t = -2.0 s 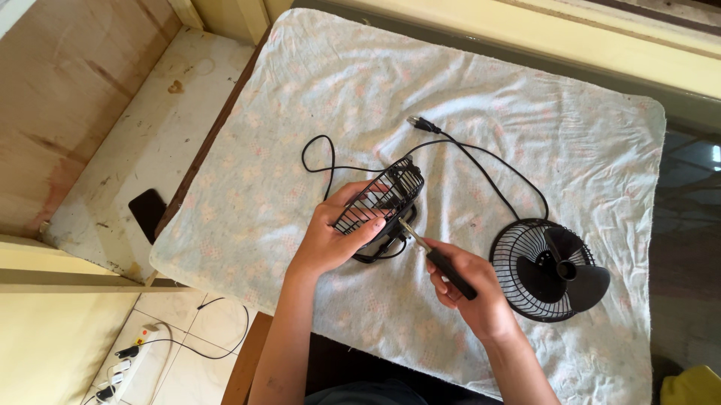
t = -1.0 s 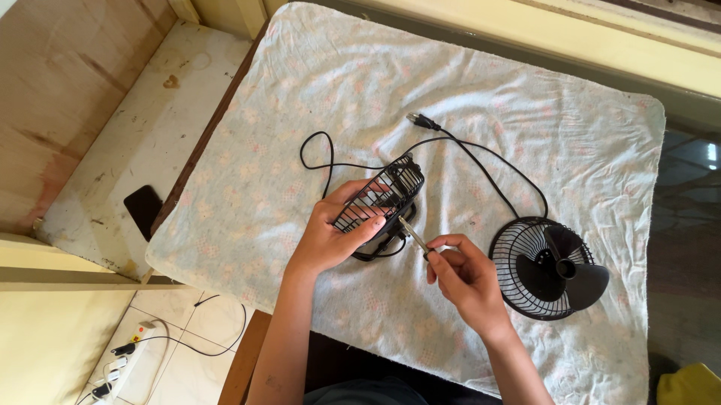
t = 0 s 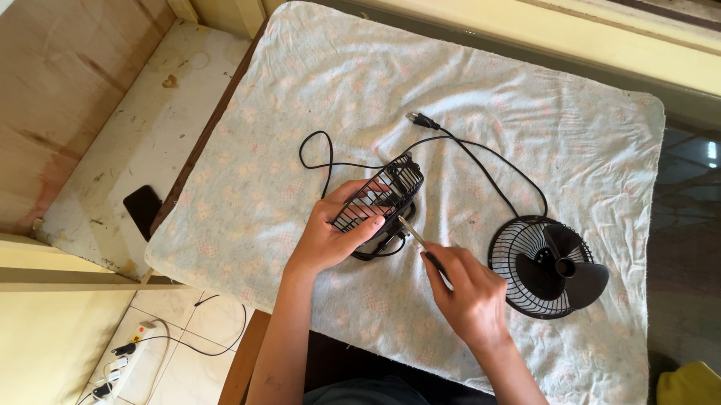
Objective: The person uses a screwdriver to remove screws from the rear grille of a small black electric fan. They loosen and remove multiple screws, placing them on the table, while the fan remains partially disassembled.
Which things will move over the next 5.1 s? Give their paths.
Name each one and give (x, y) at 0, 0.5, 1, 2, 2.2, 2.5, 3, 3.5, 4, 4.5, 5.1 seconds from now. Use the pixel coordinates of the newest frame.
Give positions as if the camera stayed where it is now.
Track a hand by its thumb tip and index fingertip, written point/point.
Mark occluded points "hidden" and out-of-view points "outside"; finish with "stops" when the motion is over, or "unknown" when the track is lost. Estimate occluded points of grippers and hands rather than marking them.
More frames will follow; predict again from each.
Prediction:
right hand: (426, 256)/(433, 243) (477, 237)/(428, 235) (443, 254)/(419, 246) (427, 262)/(428, 242) (430, 260)/(429, 242) (428, 260)/(433, 238) (457, 239)/(425, 241) (437, 251)/(415, 239) (427, 251)/(424, 227) (443, 258)/(423, 236) (450, 240)/(411, 249)

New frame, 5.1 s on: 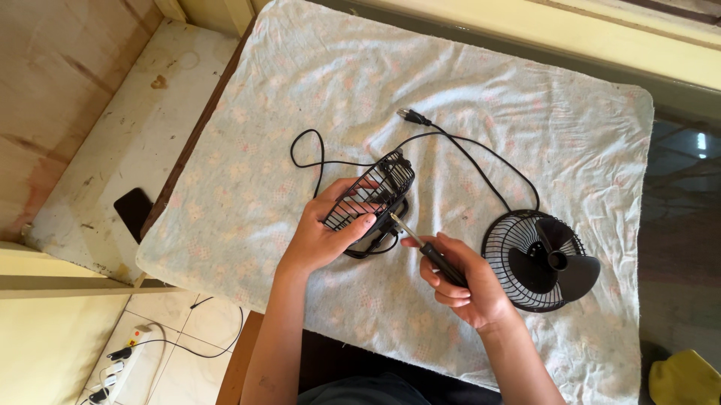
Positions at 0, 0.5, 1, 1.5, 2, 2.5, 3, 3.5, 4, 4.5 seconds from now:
black-handled screwdriver: (429, 251) (425, 251) (445, 247) (426, 232) (419, 228) (422, 223) (420, 224) (426, 228) (417, 230) (440, 233)
small metal screw: hidden hidden hidden (391, 216) (393, 216) (392, 216) (393, 216) (392, 216) (391, 217) (418, 223)
right hand: (443, 235)/(404, 246) (419, 260)/(417, 229) (431, 243)/(436, 236) (393, 224)/(401, 214) (393, 224)/(401, 212) (391, 223)/(399, 218) (390, 225)/(397, 217) (394, 223)/(396, 219) (392, 226)/(404, 209) (417, 227)/(423, 225)

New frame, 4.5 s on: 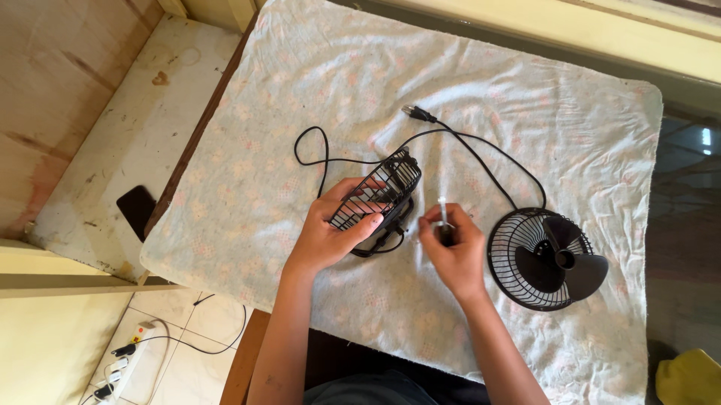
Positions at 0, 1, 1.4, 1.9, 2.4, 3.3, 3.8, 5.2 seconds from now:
black-handled screwdriver: (445, 228) (532, 263) (524, 264) (477, 254) (462, 245) (449, 282) (412, 272) (405, 263)
left hand: (378, 221)/(382, 207) (381, 220)/(383, 206) (380, 219)/(383, 204) (377, 218)/(378, 195) (377, 221)/(379, 201) (370, 221)/(368, 203) (364, 228)/(361, 212) (361, 229)/(361, 215)
right hand: (422, 223)/(427, 220) (515, 252)/(510, 244) (507, 252)/(503, 243) (457, 253)/(463, 236) (450, 242)/(455, 233) (447, 284)/(438, 255) (405, 282)/(402, 259) (408, 268)/(396, 255)

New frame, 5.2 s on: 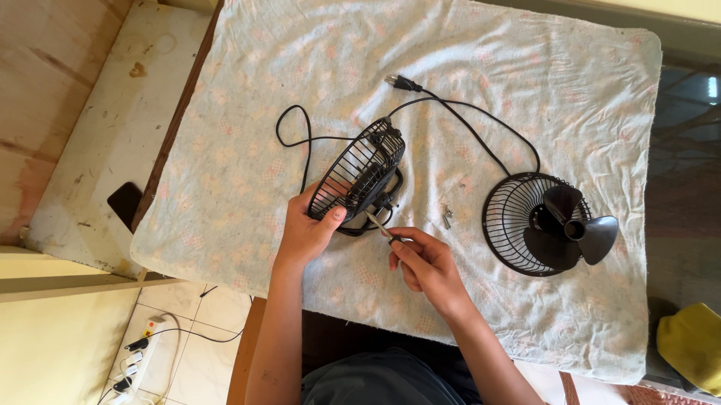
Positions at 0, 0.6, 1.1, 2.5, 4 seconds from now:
left hand: (345, 210)/(346, 197) (342, 211)/(344, 196) (339, 210)/(343, 195) (356, 220)/(345, 211) (359, 224)/(350, 206)

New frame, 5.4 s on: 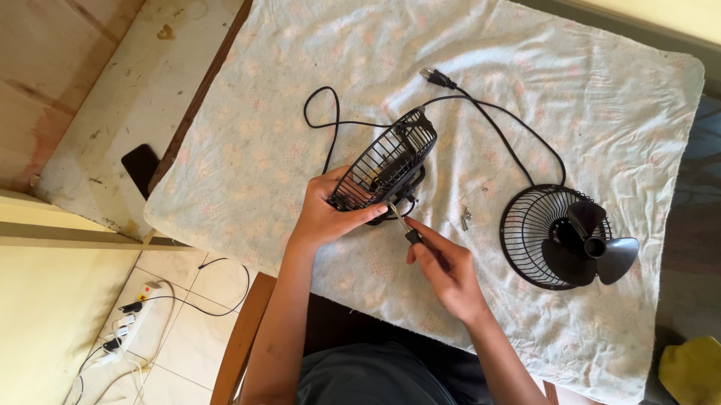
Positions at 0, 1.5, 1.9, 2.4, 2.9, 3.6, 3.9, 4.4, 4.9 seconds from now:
right hand: (417, 249)/(410, 221) (439, 231)/(412, 221) (428, 230)/(401, 230) (413, 243)/(415, 219) (444, 229)/(419, 218) (415, 244)/(410, 231) (413, 244)/(422, 221) (434, 242)/(417, 230) (431, 232)/(398, 237)

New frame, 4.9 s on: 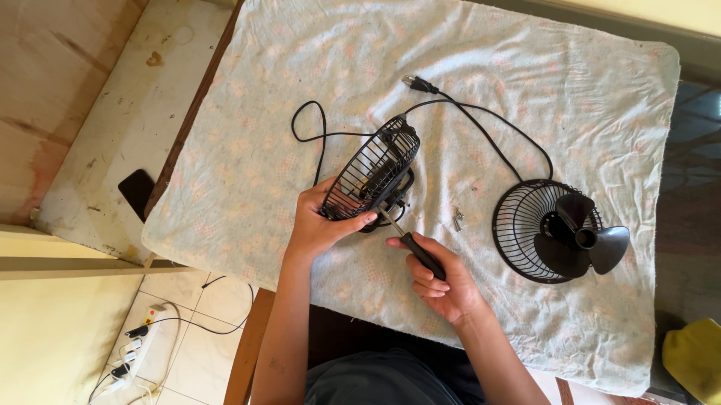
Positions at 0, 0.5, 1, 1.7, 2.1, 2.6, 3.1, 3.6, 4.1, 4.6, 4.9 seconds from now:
right hand: (422, 235)/(390, 243) (406, 248)/(409, 222) (444, 228)/(404, 228) (410, 244)/(402, 228) (405, 247)/(403, 225) (403, 264)/(404, 229) (414, 236)/(400, 235) (410, 241)/(412, 224) (419, 224)/(398, 245) (414, 232)/(401, 245) (411, 245)/(405, 237)

